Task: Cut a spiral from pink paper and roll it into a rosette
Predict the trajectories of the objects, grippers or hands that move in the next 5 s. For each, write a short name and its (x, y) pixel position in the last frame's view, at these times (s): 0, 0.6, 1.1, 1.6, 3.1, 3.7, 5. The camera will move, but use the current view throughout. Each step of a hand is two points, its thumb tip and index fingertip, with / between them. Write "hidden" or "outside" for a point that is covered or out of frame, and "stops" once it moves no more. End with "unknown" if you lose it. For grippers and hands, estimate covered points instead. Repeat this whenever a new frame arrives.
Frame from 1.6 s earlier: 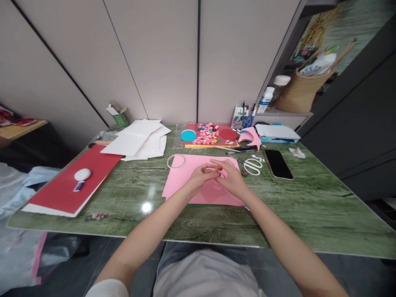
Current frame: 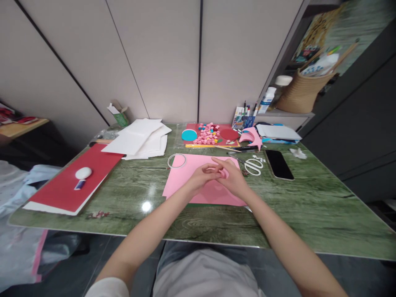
right hand: (217, 175)/(211, 158) (217, 174)/(213, 155) (218, 171)/(217, 153) (217, 173)/(218, 152) (217, 176)/(212, 156) (218, 176)/(213, 157) (217, 180)/(211, 160)

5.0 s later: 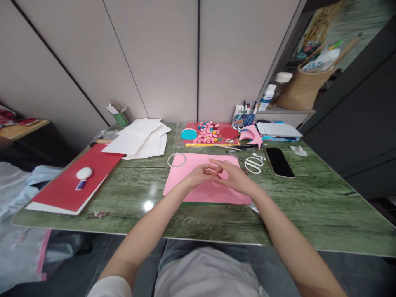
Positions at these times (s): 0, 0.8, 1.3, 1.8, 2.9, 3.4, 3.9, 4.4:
left hand: (219, 179)/(219, 171) (216, 173)/(216, 167) (216, 173)/(216, 167) (214, 173)/(215, 166) (216, 171)/(216, 165) (215, 173)/(215, 165) (213, 179)/(216, 169) (215, 174)/(218, 167)
right hand: (217, 178)/(210, 159) (217, 175)/(211, 157) (216, 175)/(211, 157) (217, 175)/(215, 153) (218, 173)/(215, 152) (218, 173)/(215, 153) (215, 179)/(210, 158) (216, 174)/(213, 155)

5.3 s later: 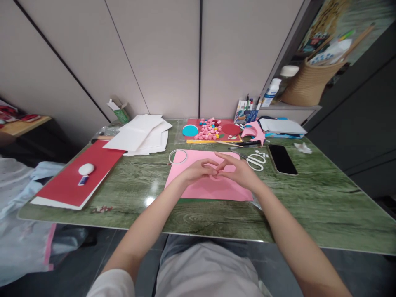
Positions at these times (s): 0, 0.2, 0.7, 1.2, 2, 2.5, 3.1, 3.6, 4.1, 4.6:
pink paper spiral: (216, 175) (214, 177) (216, 171) (218, 168) (217, 171) (217, 169) (219, 169) (216, 174) (217, 169) (220, 168)
left hand: (216, 173)/(219, 165) (214, 177)/(218, 169) (217, 166)/(217, 162) (218, 166)/(217, 161) (217, 173)/(219, 165) (218, 167)/(218, 162) (218, 168)/(216, 160) stops

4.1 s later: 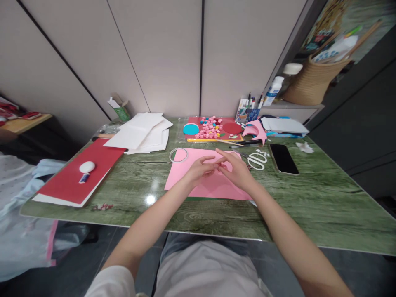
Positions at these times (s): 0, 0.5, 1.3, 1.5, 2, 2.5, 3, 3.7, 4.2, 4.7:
left hand: (218, 166)/(215, 157) (220, 167)/(217, 158) (216, 165)/(215, 156) (214, 165)/(215, 156) (217, 172)/(219, 160) (219, 166)/(216, 159) (218, 168)/(216, 158) (219, 168)/(217, 159) (221, 168)/(218, 159) (219, 175)/(222, 163)
right hand: (220, 166)/(216, 149) (220, 168)/(215, 151) (221, 167)/(219, 147) (220, 168)/(217, 148) (219, 172)/(213, 154) (220, 167)/(216, 149) (220, 168)/(217, 149) (221, 168)/(216, 150) (221, 168)/(215, 151) (220, 176)/(215, 153)

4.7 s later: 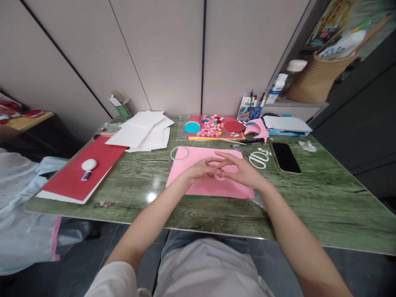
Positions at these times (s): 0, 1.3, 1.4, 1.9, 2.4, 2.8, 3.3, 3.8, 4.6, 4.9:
left hand: (221, 173)/(224, 161) (222, 172)/(223, 162) (221, 174)/(224, 164) (221, 173)/(223, 163) (222, 168)/(220, 160) (220, 168)/(220, 159) (221, 177)/(225, 167) (222, 170)/(221, 162) (219, 178)/(222, 170) (221, 174)/(221, 167)

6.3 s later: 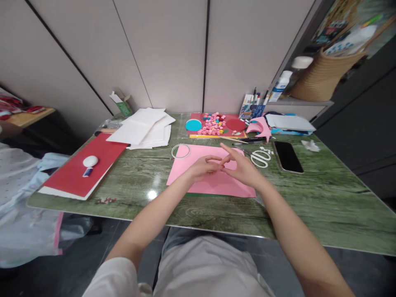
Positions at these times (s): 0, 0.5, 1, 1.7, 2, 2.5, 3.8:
pink paper spiral: (222, 168) (222, 169) (220, 177) (218, 163) (220, 164) (224, 162) (218, 160)
left hand: (223, 168)/(222, 160) (221, 168)/(223, 160) (221, 178)/(224, 169) (219, 159)/(216, 153) (220, 162)/(219, 154) (223, 164)/(220, 155) (219, 162)/(221, 152)
right hand: (225, 168)/(222, 144) (224, 168)/(223, 143) (224, 178)/(216, 152) (222, 164)/(216, 155) (226, 163)/(220, 153) (228, 163)/(221, 152) (224, 162)/(219, 159)

